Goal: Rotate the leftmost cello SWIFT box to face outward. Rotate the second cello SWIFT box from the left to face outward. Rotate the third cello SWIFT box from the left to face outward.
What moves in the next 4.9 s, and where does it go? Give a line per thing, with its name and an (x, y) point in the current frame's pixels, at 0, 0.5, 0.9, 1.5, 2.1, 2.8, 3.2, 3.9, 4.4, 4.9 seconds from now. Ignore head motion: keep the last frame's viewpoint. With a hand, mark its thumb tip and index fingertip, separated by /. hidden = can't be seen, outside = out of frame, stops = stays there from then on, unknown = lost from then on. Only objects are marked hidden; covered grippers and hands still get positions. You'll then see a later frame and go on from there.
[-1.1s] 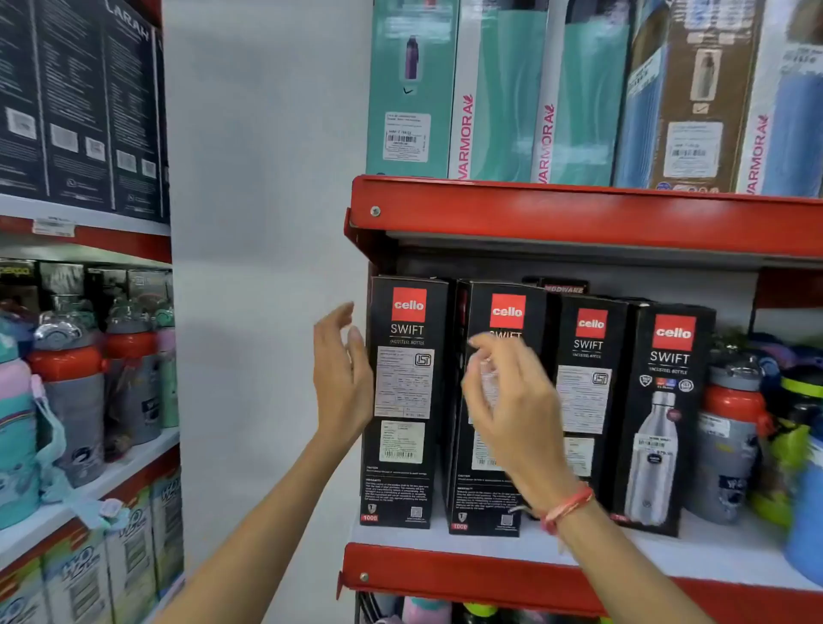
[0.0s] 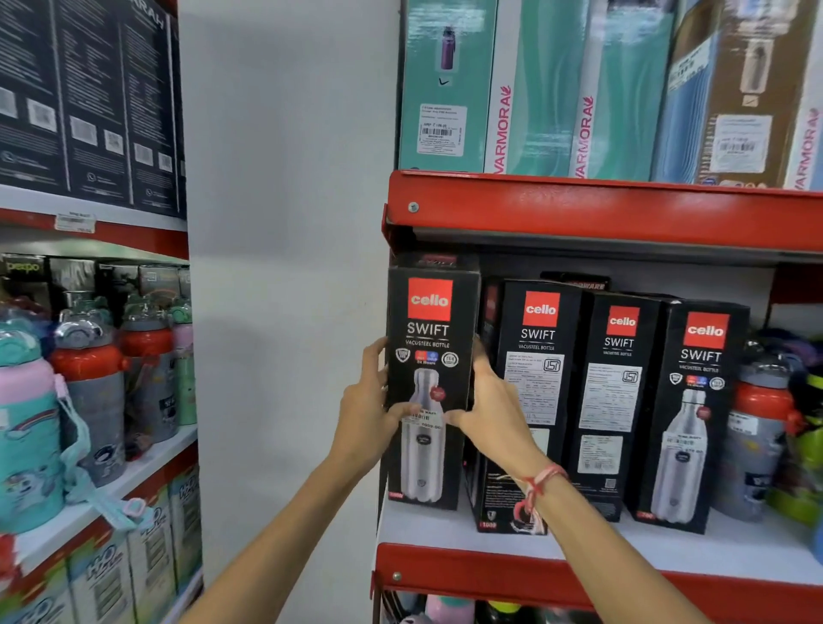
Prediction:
left hand: (419, 401)/(393, 340) (424, 402)/(400, 344) (457, 391)/(438, 351) (576, 434)/(524, 369) (530, 419)/(495, 372) (544, 405)/(548, 368) (634, 440)/(581, 376) (613, 423)/(568, 367) (579, 393)/(568, 351) (434, 414)/(409, 380)
right hand: (443, 414)/(469, 331) (466, 394)/(485, 347) (485, 400)/(574, 340) (576, 403)/(603, 317) (555, 394)/(578, 318) (568, 412)/(647, 360) (641, 429)/(699, 346) (624, 405)/(645, 339) (626, 383)/(643, 332) (449, 448)/(484, 398)

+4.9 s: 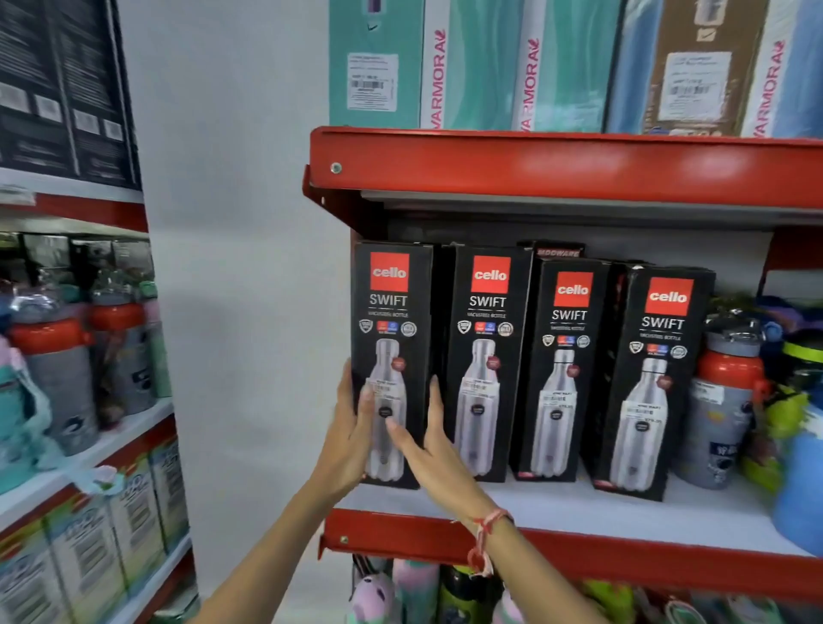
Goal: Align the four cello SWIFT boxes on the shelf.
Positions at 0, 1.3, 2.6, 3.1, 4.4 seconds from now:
left hand: (372, 385)/(354, 351) (458, 412)/(443, 411) (519, 448)/(515, 421) (577, 439)/(531, 431) (663, 437)/(609, 427)
right hand: (386, 418)/(431, 369) (496, 432)/(509, 417) (581, 459)/(568, 446) (582, 440)/(593, 411) (672, 446)/(679, 424)

